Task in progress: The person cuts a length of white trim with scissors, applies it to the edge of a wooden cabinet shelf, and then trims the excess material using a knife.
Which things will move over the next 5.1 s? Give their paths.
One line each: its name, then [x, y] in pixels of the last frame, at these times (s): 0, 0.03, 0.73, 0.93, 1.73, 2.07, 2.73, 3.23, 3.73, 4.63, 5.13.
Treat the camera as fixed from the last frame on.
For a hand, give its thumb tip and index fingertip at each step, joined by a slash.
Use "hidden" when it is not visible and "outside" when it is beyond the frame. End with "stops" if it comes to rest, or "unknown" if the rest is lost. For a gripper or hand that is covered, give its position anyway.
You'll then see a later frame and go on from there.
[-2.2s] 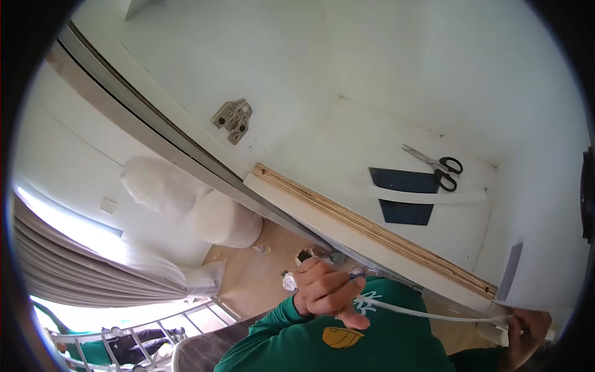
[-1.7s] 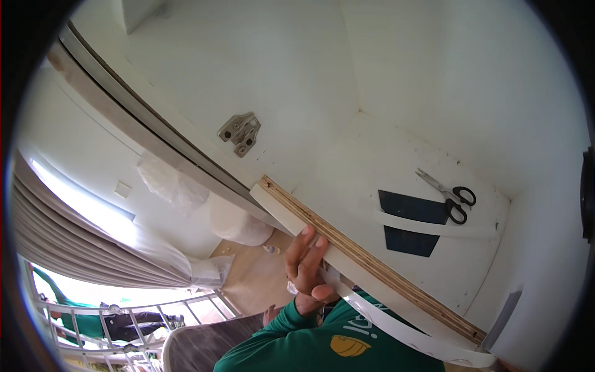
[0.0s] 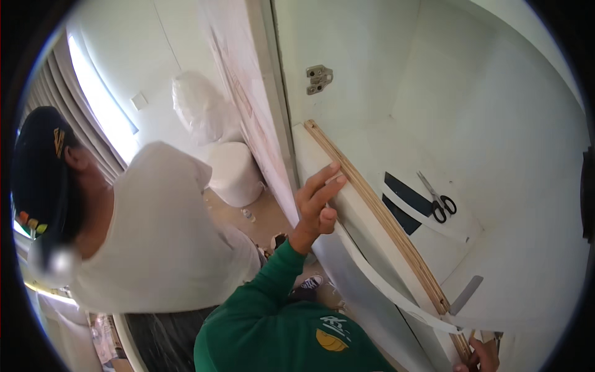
long white trim strip: [383, 286] [383, 289] [309, 270] [305, 293] [278, 287] [285, 289] [295, 314] [295, 293] [433, 164] hidden hidden
wooden-handled knife: [498, 340] [498, 340] [498, 340] [498, 340] [498, 340] [498, 340] [498, 340] [498, 340] [498, 340] [500, 315] hidden
left hand: [329, 214]/[339, 180] [325, 215]/[336, 183] [313, 237]/[311, 239] [300, 249]/[302, 250] [274, 248]/[273, 252] [276, 251]/[275, 256] [287, 284]/[286, 282] [270, 257]/[271, 256] [310, 129]/[312, 128] [380, 152]/[389, 143] [375, 154]/[378, 148]
right hand: [457, 363]/[473, 340] [458, 363]/[472, 340] outside/[424, 365] [241, 255]/[258, 259] [291, 186]/[308, 191] [271, 211]/[287, 225] [306, 293]/[311, 302] [303, 325]/[318, 323] outside [488, 331]/[503, 323] unknown

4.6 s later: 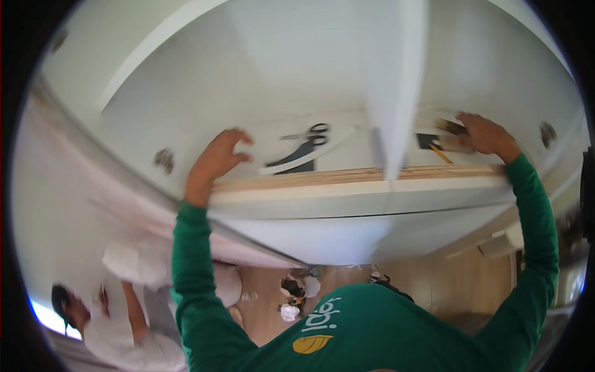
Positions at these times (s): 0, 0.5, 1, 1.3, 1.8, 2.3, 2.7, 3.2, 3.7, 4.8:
wooden-handled knife: [450, 126] [528, 113] [319, 274] [285, 262] [296, 227] [235, 192] [233, 198] [235, 201] [231, 198] [228, 202]
left hand: [244, 159]/[243, 148] [238, 164]/[237, 159] [214, 155]/[215, 140] [291, 261]/[270, 225] [296, 225]/[290, 212] [257, 197]/[221, 190] [265, 195]/[220, 190] [266, 195]/[222, 191] [256, 197]/[215, 190] [260, 200]/[219, 193]
right hand: [458, 144]/[460, 126] [521, 121]/[522, 103] [359, 296]/[358, 279] [324, 277]/[304, 261] [321, 239]/[296, 201] [257, 189]/[243, 173] [256, 197]/[238, 181] [257, 198]/[234, 185] [253, 196]/[235, 182] [252, 201]/[232, 186]

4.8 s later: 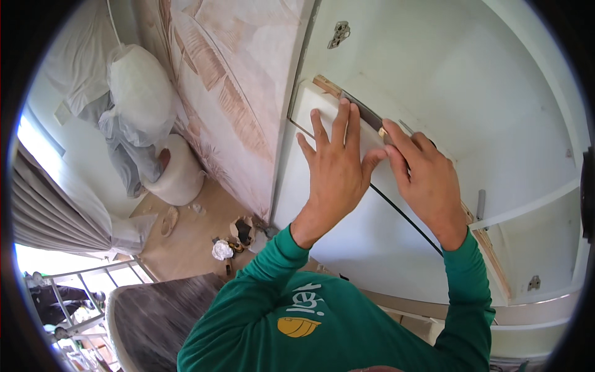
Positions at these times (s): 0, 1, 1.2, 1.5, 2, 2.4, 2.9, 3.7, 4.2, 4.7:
wooden-handled knife: [382, 132] [378, 127] [377, 127] [375, 125] [370, 119] [374, 124] [363, 115] [361, 117] [358, 113] [391, 123]
left hand: [384, 154]/[351, 111] [374, 147]/[345, 103] [379, 151]/[348, 106] [377, 148]/[344, 103] [375, 145]/[341, 101] [372, 142]/[340, 98] [368, 137]/[335, 95] [361, 136]/[331, 95] [357, 133]/[328, 93] [300, 100]/[300, 83]
right hand: [393, 151]/[390, 124] [385, 143]/[382, 115] [385, 145]/[382, 117] [385, 141]/[381, 114] [382, 139]/[378, 111] [380, 137]/[376, 110] [374, 134]/[371, 107] [368, 133]/[365, 106] [365, 128]/[363, 103] [397, 142]/[398, 115]

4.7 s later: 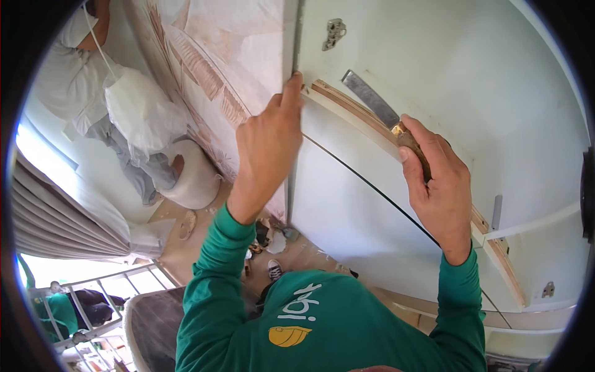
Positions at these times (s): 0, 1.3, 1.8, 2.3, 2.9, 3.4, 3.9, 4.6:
wooden-handled knife: [398, 129] [377, 127] [377, 127] [372, 122] [375, 127] [378, 126] [374, 126] [373, 124]
left hand: [300, 107]/[299, 89] [376, 136]/[305, 116] [375, 133]/[306, 115] [371, 130]/[305, 114] stops
right hand: [405, 150]/[405, 121] [391, 157]/[382, 122] [386, 151]/[378, 118] [384, 148]/[376, 115] [387, 151]/[382, 120] [386, 150]/[377, 117] stops

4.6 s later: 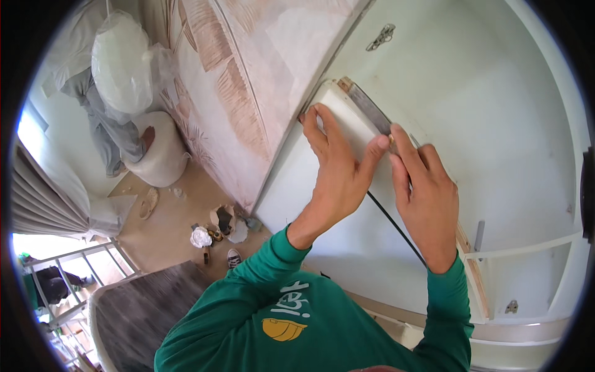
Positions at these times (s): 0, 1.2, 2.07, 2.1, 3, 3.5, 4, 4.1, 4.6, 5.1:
wooden-handled knife: [390, 136] [385, 131] [388, 133] [387, 134] [377, 127] [450, 150] [454, 152] [452, 152] [442, 147] [400, 136]
left hand: [384, 143]/[317, 108] [378, 136]/[318, 106] [379, 138]/[319, 106] [379, 139]/[320, 106] [368, 137]/[317, 105] [338, 88]/[318, 79] [307, 72]/[296, 69] [309, 75]/[297, 73] [307, 77]/[291, 79] [357, 170]/[353, 118]
right hand: [394, 162]/[395, 128] [390, 159]/[393, 127] [389, 156]/[391, 127] [388, 154]/[390, 124] [379, 150]/[384, 121] [446, 167]/[459, 143] [448, 174]/[459, 152] [446, 174]/[455, 155] [437, 168]/[442, 157] [403, 159]/[408, 133]

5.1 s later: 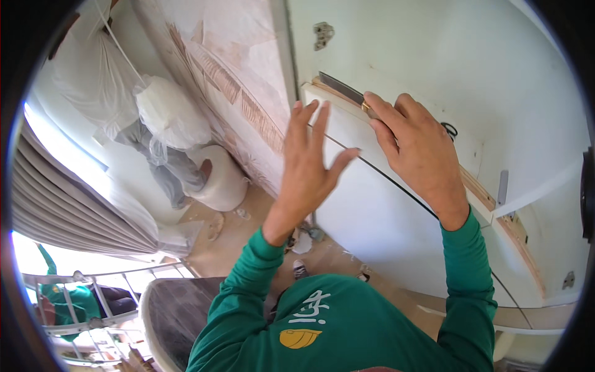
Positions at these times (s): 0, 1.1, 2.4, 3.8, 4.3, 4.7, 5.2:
wooden-handled knife: [366, 105] [376, 120] [368, 117] [366, 115] stops
left hand: [350, 148]/[326, 106] [377, 138]/[322, 103] stops
right hand: [378, 124]/[372, 100] [385, 137]/[374, 108] [378, 137]/[367, 105] stops

